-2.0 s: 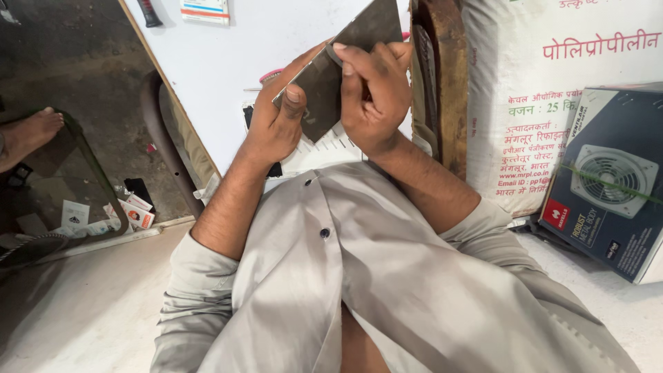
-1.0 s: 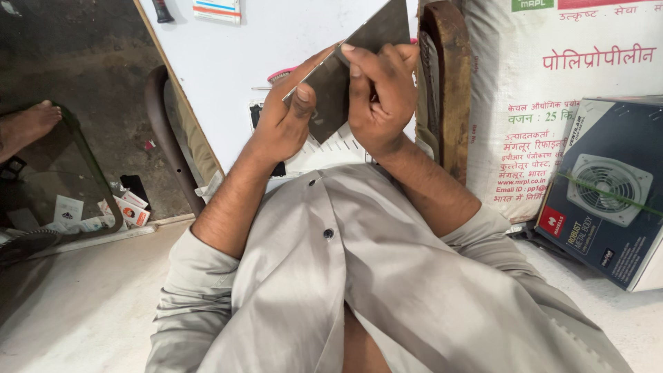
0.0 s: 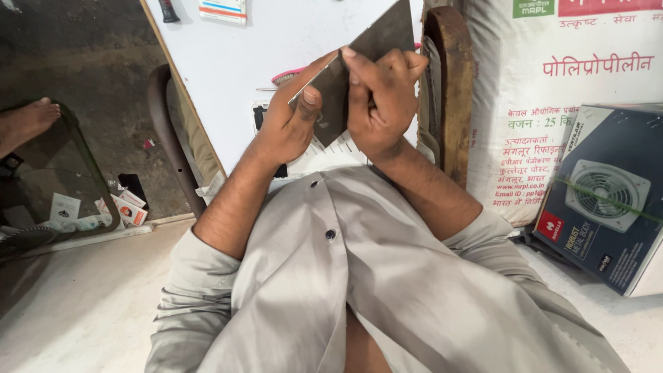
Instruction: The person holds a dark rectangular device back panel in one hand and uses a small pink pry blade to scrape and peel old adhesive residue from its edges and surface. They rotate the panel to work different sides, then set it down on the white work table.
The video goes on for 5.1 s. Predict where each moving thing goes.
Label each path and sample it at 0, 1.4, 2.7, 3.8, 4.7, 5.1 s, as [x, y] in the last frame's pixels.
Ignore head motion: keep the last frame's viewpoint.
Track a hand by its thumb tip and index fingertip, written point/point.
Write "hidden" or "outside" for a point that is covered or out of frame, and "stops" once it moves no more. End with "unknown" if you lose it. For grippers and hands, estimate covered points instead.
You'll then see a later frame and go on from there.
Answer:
dark rectangular back panel: [350, 73] [351, 73] [361, 73] [360, 73] [345, 87] [344, 88]
small thin pry blade: [343, 58] hidden [349, 58] [344, 65] [335, 69] [335, 69]
right hand: [353, 68]/[346, 54] [352, 73]/[345, 57] [359, 65]/[353, 51] [352, 70]/[350, 56] [343, 77]/[337, 62] [343, 78]/[336, 61]

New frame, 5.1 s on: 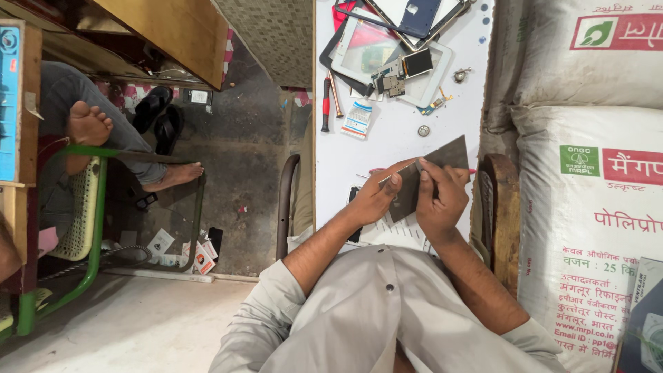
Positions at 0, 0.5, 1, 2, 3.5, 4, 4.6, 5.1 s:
small thin pry blade: [418, 166] [418, 167] [419, 169] [432, 166] [420, 167] [434, 162] [451, 157] [424, 169]
left hand: [401, 173]/[423, 155] [401, 173]/[423, 157] [402, 174]/[422, 159] [401, 174]/[424, 162] [392, 171]/[419, 163] [388, 167]/[422, 163] [395, 172]/[425, 164] [397, 173]/[425, 161]
right hand: [422, 172]/[420, 162] [422, 172]/[420, 162] [422, 175]/[420, 164] [436, 171]/[433, 163] [427, 177]/[425, 169] [429, 179]/[426, 171] [449, 170]/[451, 159] [432, 174]/[430, 166]

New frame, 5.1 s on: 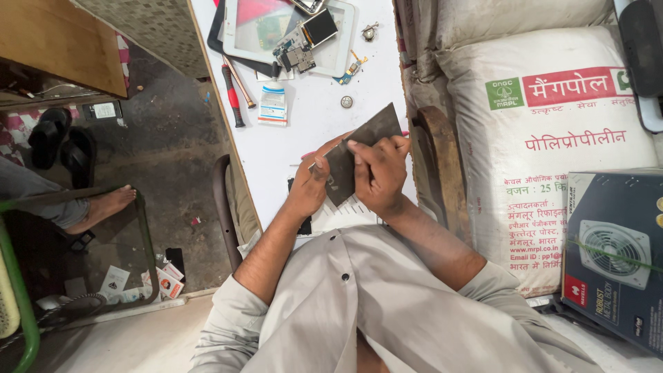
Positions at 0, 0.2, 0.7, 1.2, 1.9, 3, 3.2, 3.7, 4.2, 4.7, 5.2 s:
dark rectangular back panel: [356, 153] [357, 153] [358, 155] [356, 156] [356, 153] [346, 135] [344, 133] [339, 129] [336, 124] [322, 121] [312, 114]
small thin pry blade: [348, 148] [348, 148] [348, 148] [349, 147] [343, 154] [347, 157] [341, 155] [334, 158] [371, 147] [381, 128] [359, 129]
left hand: [318, 162]/[351, 137] [320, 160]/[351, 136] [325, 165]/[351, 141] [333, 158]/[352, 141] [339, 159]/[352, 138] [270, 140]/[334, 115] [262, 147]/[335, 111] [248, 151]/[318, 108] [244, 147]/[307, 104] [257, 144]/[297, 103] [241, 165]/[304, 124]
right hand: [358, 152]/[353, 144] [359, 152]/[353, 142] [361, 152]/[355, 143] [359, 154]/[352, 146] [354, 156]/[345, 148] [363, 155]/[362, 152] [357, 155]/[359, 150] [349, 156]/[349, 153] [379, 149]/[378, 137] [385, 141]/[386, 120] [367, 138]/[365, 124]

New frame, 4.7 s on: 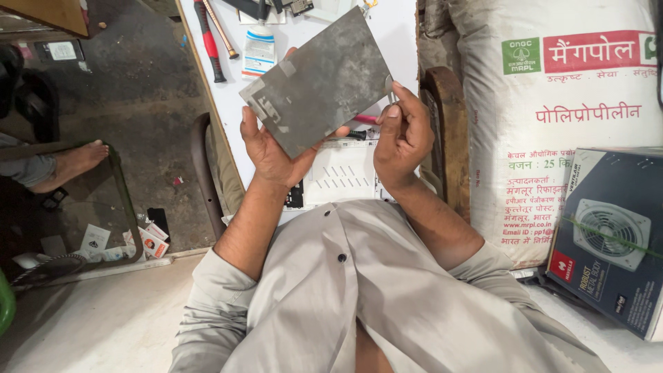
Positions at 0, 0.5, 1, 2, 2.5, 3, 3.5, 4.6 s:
dark rectangular back panel: [320, 82] [308, 72] [315, 74] [304, 75] [308, 78] [317, 79] [313, 87] [260, 81]
small thin pry blade: [391, 93] [364, 93] [364, 93] [364, 93] [367, 92] [380, 88] [376, 94] [355, 138]
left hand: [240, 109]/[290, 56] [221, 132]/[298, 83] [228, 131]/[304, 80] [211, 155]/[284, 71] [223, 163]/[296, 78] [285, 181]/[325, 92] [341, 154]/[357, 115] [300, 102]/[320, 73]
right hand: [394, 109]/[397, 84] [373, 105]/[372, 87] [388, 102]/[385, 94] [376, 99]/[372, 91] [379, 98]/[374, 91] [391, 95]/[385, 88] [387, 100]/[382, 93] [347, 117]/[339, 102]

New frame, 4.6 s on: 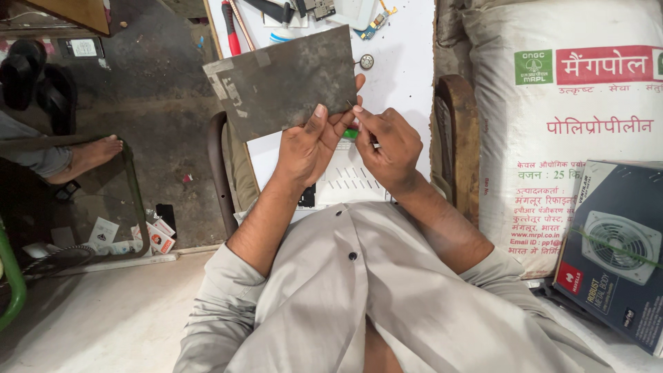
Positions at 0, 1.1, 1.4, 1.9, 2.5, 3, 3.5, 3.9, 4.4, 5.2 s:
small thin pry blade: [373, 140] [386, 143] [392, 140] [389, 141] stops
right hand: [365, 119]/[359, 104] [371, 120]/[360, 107] [378, 118]/[367, 108] [373, 117]/[364, 107] [371, 115]/[364, 106] [368, 121]/[357, 114] [372, 120]/[356, 108] [376, 120]/[361, 109] stops

